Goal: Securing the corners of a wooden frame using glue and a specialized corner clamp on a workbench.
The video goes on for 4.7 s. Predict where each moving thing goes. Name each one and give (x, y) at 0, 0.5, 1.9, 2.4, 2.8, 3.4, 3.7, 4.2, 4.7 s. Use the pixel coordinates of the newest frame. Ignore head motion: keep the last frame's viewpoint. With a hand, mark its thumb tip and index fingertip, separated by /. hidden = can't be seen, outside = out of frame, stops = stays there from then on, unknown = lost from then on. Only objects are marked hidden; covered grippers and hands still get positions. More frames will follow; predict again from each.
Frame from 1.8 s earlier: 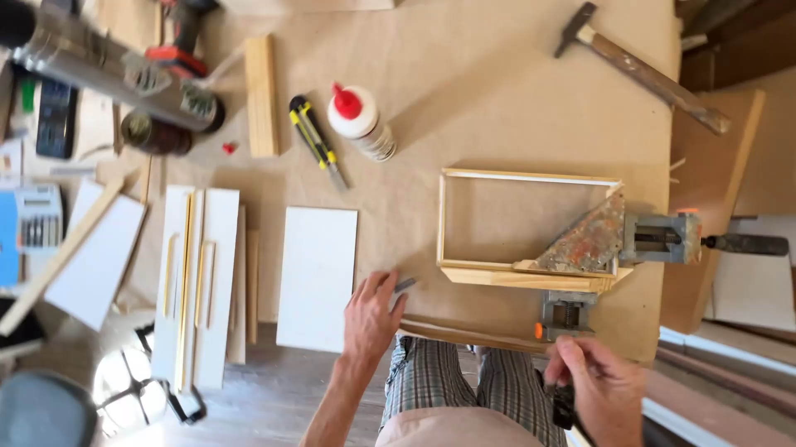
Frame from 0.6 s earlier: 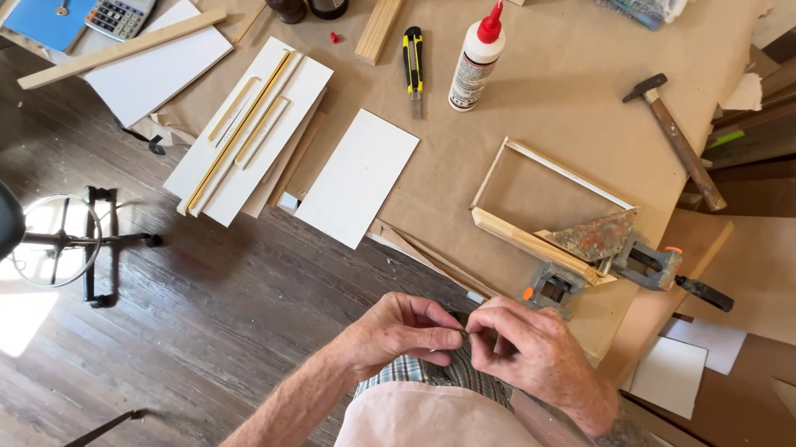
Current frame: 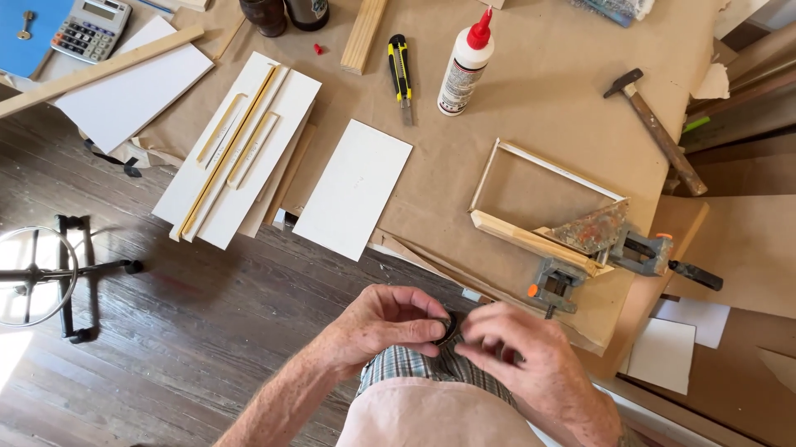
gray strip of brad nails: (446, 327) (435, 328) hidden (408, 234) (415, 224) (423, 212) stops
wooden-handled hammer: (658, 130) (658, 130) (658, 130) (658, 130) (658, 130) (658, 130) (658, 130) (658, 130) (701, 143)
left hand: (439, 333)/(446, 320) (431, 335)/(439, 325) (438, 310)/(441, 307) (421, 239)/(420, 232) (424, 228)/(427, 213) (609, 267)/(608, 264) (612, 262)/(607, 264) stops
right hand: (458, 353)/(465, 338) (445, 333)/(447, 326) (436, 317)/(439, 300) (510, 294)/(505, 288) (578, 332)/(588, 317) (618, 266)/(617, 263) (617, 263)/(617, 261) (690, 195)/(691, 195) (710, 152)/(705, 139)

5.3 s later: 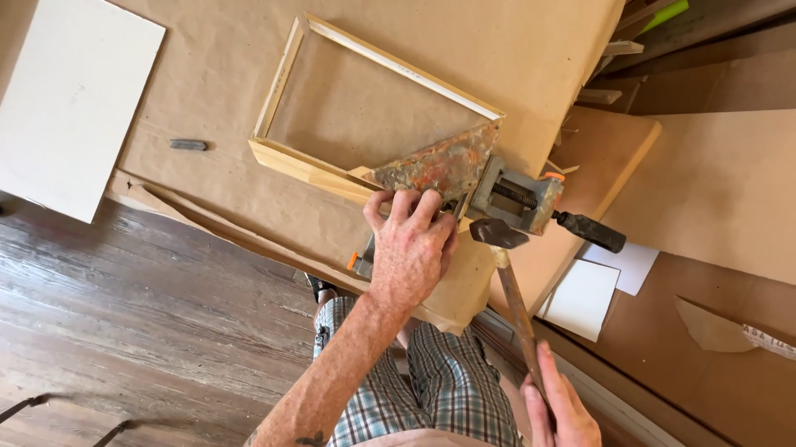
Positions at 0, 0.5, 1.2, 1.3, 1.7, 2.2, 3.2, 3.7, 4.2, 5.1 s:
wooden-handled hammer: (516, 308) (514, 297) (515, 302) (523, 300) (555, 322) (553, 331) (514, 289) (511, 279) (524, 295) (526, 290)
left hand: (450, 226)/(442, 230) (446, 225)/(437, 232) (444, 227)/(437, 234) (446, 226)/(438, 235) (446, 249)/(442, 164) (440, 247)/(441, 162) (434, 244)/(436, 154) stops
right hand: (531, 392)/(544, 345) (524, 381)/(536, 333) (525, 384)/(539, 333) (532, 388)/(549, 339) (556, 428)/(583, 372) outside/(575, 395) (510, 396)/(528, 354) (510, 387)/(528, 346) (514, 392)/(530, 354) (520, 388)/(545, 352)

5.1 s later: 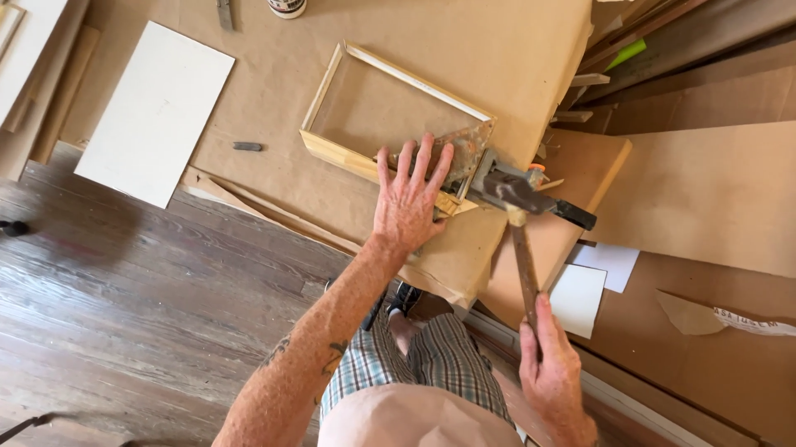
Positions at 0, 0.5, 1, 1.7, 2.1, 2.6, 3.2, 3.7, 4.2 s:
wooden-handled hammer: (524, 258) (600, 113) (551, 46) (555, 58) stops
gray metal corner clamp: (479, 178) (479, 178) (463, 199) (460, 206) stops
left hand: (447, 228)/(448, 146) (446, 228)/(453, 149) (404, 293)/(376, 292) (392, 288)/(384, 310) (388, 303)/(387, 317) (414, 314)/(380, 294) (374, 323)/(394, 332) (390, 336)/(371, 327) (385, 323)/(386, 327)
right hand: (522, 333)/(541, 298) (606, 183)/(619, 146) (572, 100)/(579, 72) (543, 226)/(549, 227) (555, 219)/(569, 225) (592, 185)/(565, 230) (570, 227)/(580, 211) (583, 208)/(576, 222) (596, 204)/(574, 208)

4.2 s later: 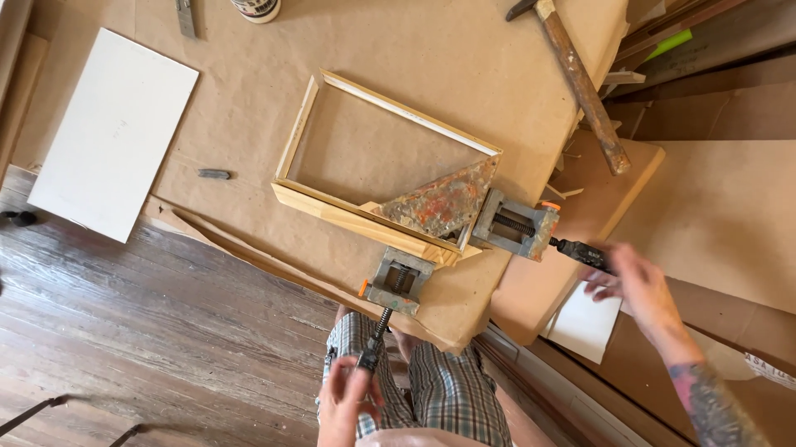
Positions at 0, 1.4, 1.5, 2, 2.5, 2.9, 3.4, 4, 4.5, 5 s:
paint-stained triangular block: (444, 204) (454, 199) (454, 198) (456, 198) (456, 199) (454, 198) (379, 151) (215, 74) (236, 78) (236, 78)
gray metal corner clamp: (458, 242) (473, 231) (472, 232) (469, 233) (467, 234) (467, 234) (456, 228) (463, 226) stops
left hand: (368, 368)/(371, 369) (449, 239)/(431, 174) (448, 237)/(431, 176) (451, 240)/(432, 179) (447, 239)/(433, 179) (451, 238)/(433, 176) (368, 191)/(359, 131) (229, 125)/(189, 62) (350, 199)/(355, 149) (414, 220)/(397, 202)
right hand: (617, 249)/(591, 245) (606, 248)/(592, 263) (604, 263)/(599, 251) (601, 266)/(597, 254) (601, 279)/(602, 253) (589, 274)/(603, 275) (591, 250)/(606, 236) (557, 198)/(561, 185) (539, 158)/(529, 145) (509, 146)/(503, 132)

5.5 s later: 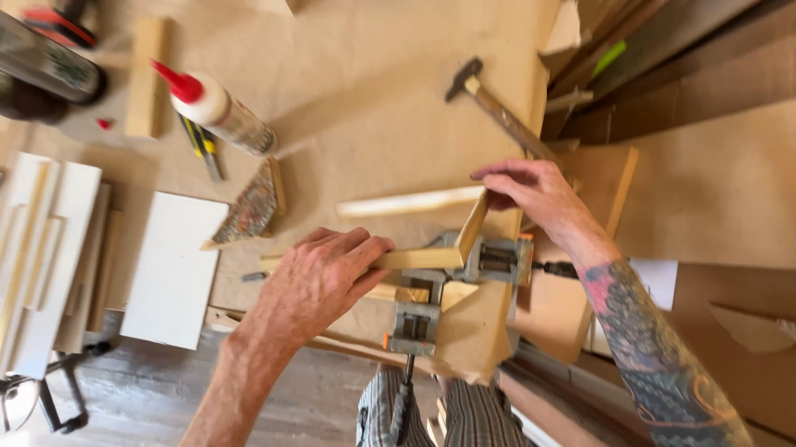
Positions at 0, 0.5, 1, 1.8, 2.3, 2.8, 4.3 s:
rectangular wooden frame: (392, 232) (420, 321) (426, 406) outside outside (487, 374) (379, 155)
left hand: (389, 265)/(375, 267) (414, 323)/(428, 233) (447, 435)/(452, 336) outside/(503, 443) outside (430, 405)/(504, 417) (316, 145)/(282, 140)
right hand: (484, 179)/(478, 176) (548, 325)/(540, 200) (546, 407)/(551, 338) outside unknown

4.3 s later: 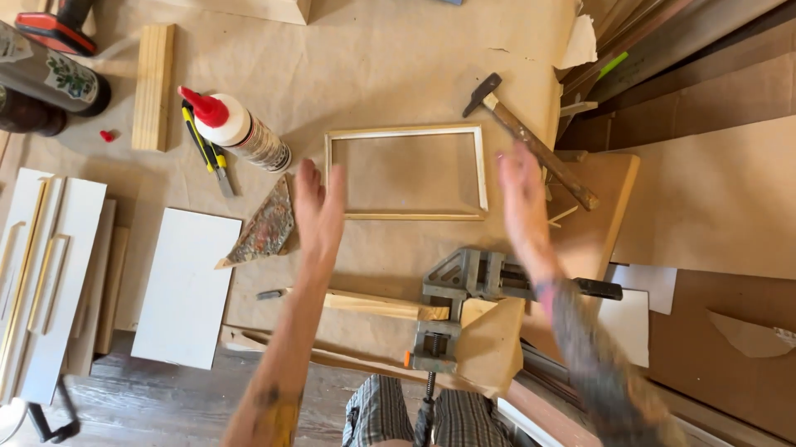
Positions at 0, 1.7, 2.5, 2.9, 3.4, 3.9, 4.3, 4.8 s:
yellow and black utility knife: (208, 147) (171, 142) (515, 385) (499, 376) (484, 382) (484, 391) (553, 389) (391, 364)
left hand: (343, 166)/(304, 158) (190, 162)/(191, 161) (425, 338)/(429, 310) (425, 335)/(428, 310) (424, 335)/(428, 311) (423, 330)/(428, 310) (429, 342)/(428, 304) (278, 362)/(281, 362)
right hand: (502, 155)/(517, 141) (342, 419)/(342, 402) (485, 350)/(494, 338) (468, 350)/(469, 336) (470, 357)/(467, 341) (475, 373)/(469, 347) (511, 372)/(515, 357) (381, 363)/(379, 348)

